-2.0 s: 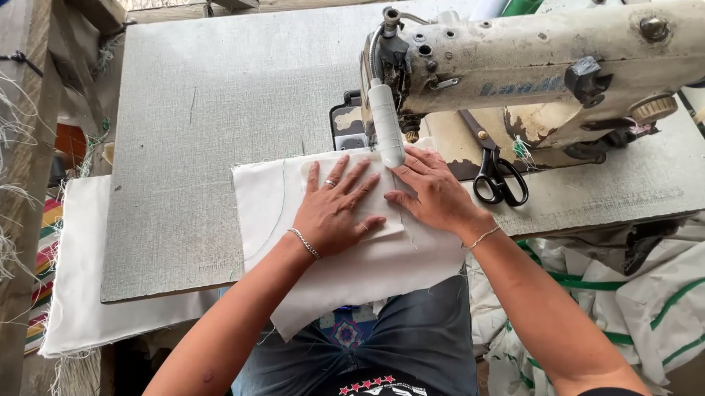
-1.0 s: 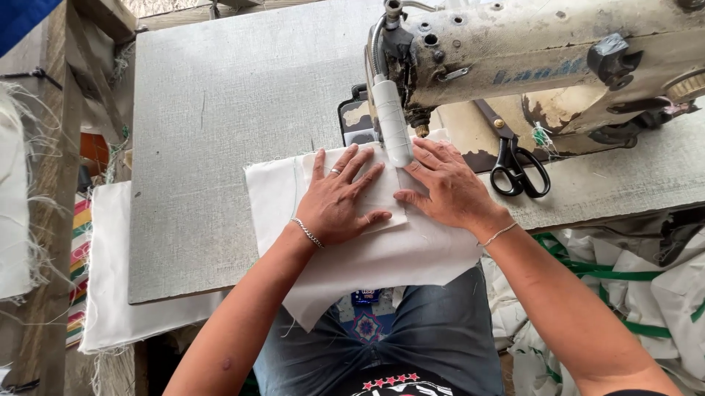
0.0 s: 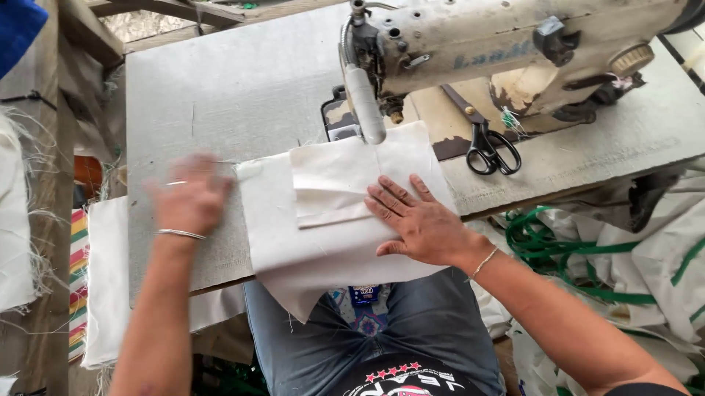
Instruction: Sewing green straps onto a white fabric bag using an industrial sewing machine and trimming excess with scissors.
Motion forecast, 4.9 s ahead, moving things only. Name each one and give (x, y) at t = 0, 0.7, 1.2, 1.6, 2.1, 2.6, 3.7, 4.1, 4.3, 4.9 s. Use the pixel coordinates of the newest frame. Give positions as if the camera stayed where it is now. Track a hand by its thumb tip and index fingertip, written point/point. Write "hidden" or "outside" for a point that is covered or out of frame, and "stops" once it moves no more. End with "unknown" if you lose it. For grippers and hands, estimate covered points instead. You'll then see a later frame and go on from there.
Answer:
loose green thread: (226, 162) (209, 167) (209, 167) (209, 167) (205, 160) (233, 155) hidden hidden hidden hidden
left hand: (228, 180)/(211, 154) (305, 244)/(296, 223) (293, 241)/(285, 217) (321, 230)/(314, 204) (220, 180)/(196, 164) (245, 177)/(244, 181) (318, 229)/(323, 222) (307, 245)/(313, 223) (243, 241)/(242, 219) (339, 184)/(339, 164)
right hand: (374, 255)/(366, 202) (377, 215)/(373, 208) (382, 208)/(374, 207) (384, 211)/(376, 208) (387, 213)/(377, 208) (386, 212)/(379, 209) (388, 213)/(383, 209) (386, 233)/(375, 210) (391, 231)/(378, 211) (366, 182)/(361, 162)

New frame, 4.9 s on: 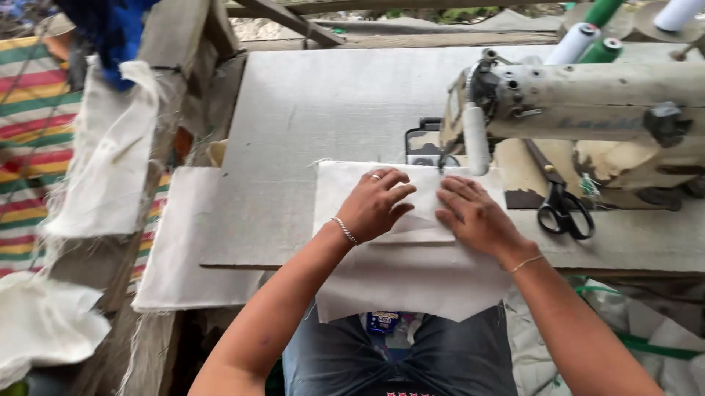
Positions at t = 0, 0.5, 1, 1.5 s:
left hand: (410, 207)/(416, 188) (416, 219)/(418, 195) (399, 208)/(392, 184) (399, 218)/(388, 180)

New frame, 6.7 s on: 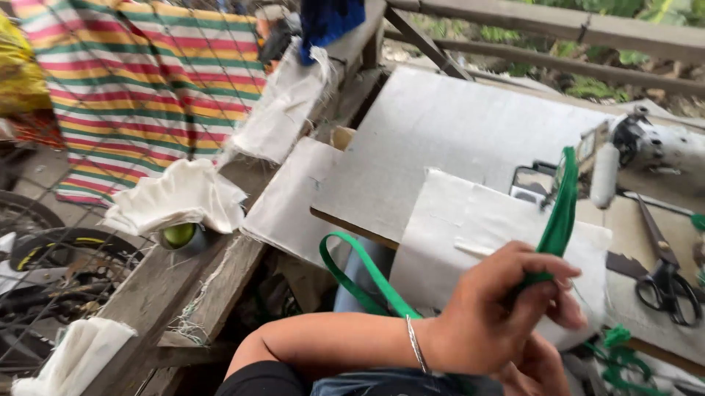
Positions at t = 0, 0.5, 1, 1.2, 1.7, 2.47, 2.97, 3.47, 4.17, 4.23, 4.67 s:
long green strap: (545, 259) (492, 308) (454, 343) (499, 342) (527, 310) (566, 315) (421, 329) (492, 382) (480, 292) (479, 288) (503, 294)
left hand: (538, 274)/(560, 262) (327, 334)/(337, 312) (435, 332)/(431, 313) (488, 310)/(490, 301) (538, 228)/(539, 217) (570, 300)/(570, 274) (396, 334)/(397, 342) (325, 245)/(319, 246) (464, 268)/(453, 259) (460, 249)/(449, 246) (458, 224)/(464, 224)

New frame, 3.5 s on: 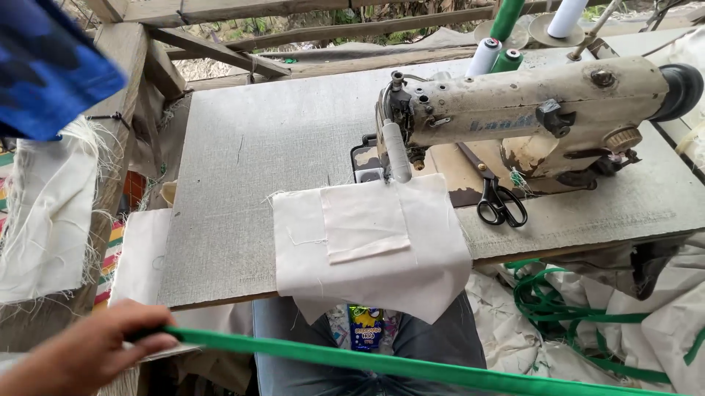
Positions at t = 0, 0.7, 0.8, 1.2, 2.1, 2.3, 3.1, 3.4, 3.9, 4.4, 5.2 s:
long green strap: (408, 367) (345, 311) (344, 307) (371, 293) (414, 284) (429, 281) (418, 281) (417, 283) (411, 283) stops
left hand: (177, 349)/(172, 353) (315, 303)/(302, 298) (304, 285)/(294, 286) (298, 252)/(304, 250) (382, 194)/(384, 198) (384, 201)/(383, 199) (399, 219)/(398, 198) (398, 237)/(399, 210) (401, 239)/(396, 211) (405, 242)/(396, 210) (409, 253)/(394, 211)

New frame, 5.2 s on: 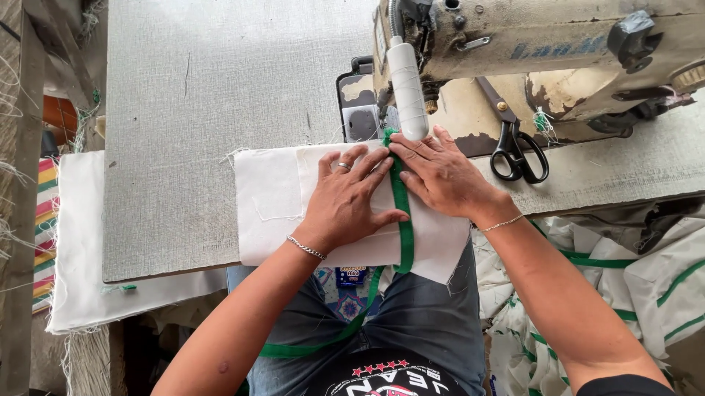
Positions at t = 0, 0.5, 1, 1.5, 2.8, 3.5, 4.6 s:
white fabric panel with pocket: (350, 207) (352, 200) (353, 195) (352, 191) (349, 200) (351, 197) (338, 169)
long green strap: (407, 244) (408, 239) (409, 236) (407, 232) (410, 273) (403, 257) (398, 227)
left hand: (407, 217)/(391, 161) (407, 201)/(390, 148) (406, 196)/(391, 152) (406, 195)/(391, 150) (393, 240)/(396, 208) (390, 261)/(402, 221) (376, 193)/(382, 166)
right hand: (400, 174)/(389, 146) (397, 161)/(386, 134) (395, 156)/(389, 133) (395, 155)/(403, 143) (413, 294)/(415, 305) (409, 249)/(401, 234) (396, 184)/(387, 167)

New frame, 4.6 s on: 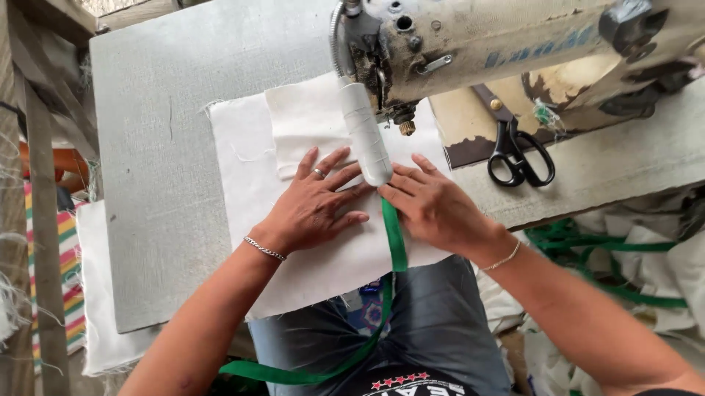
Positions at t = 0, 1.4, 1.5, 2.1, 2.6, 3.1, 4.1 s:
white fabric panel with pocket: (328, 192) (337, 175) (333, 159) (315, 128) (317, 129) (319, 110) (314, 88)
long green strap: (397, 247) (405, 244) (405, 235) (400, 233) (403, 238) (402, 230) (408, 239)
left hand: (369, 215)/(374, 183) (392, 285)/(394, 230) (389, 267)/(390, 213) (381, 255)/(383, 206) (386, 259)/(386, 208) (380, 233)/(381, 190) (335, 77)/(349, 68)
right hand: (388, 203)/(377, 188) (427, 264)/(401, 243) (422, 245)/(396, 226) (407, 236)/(389, 216) (410, 238)/(391, 220) (404, 218)/(389, 202) (464, 325)/(434, 313)

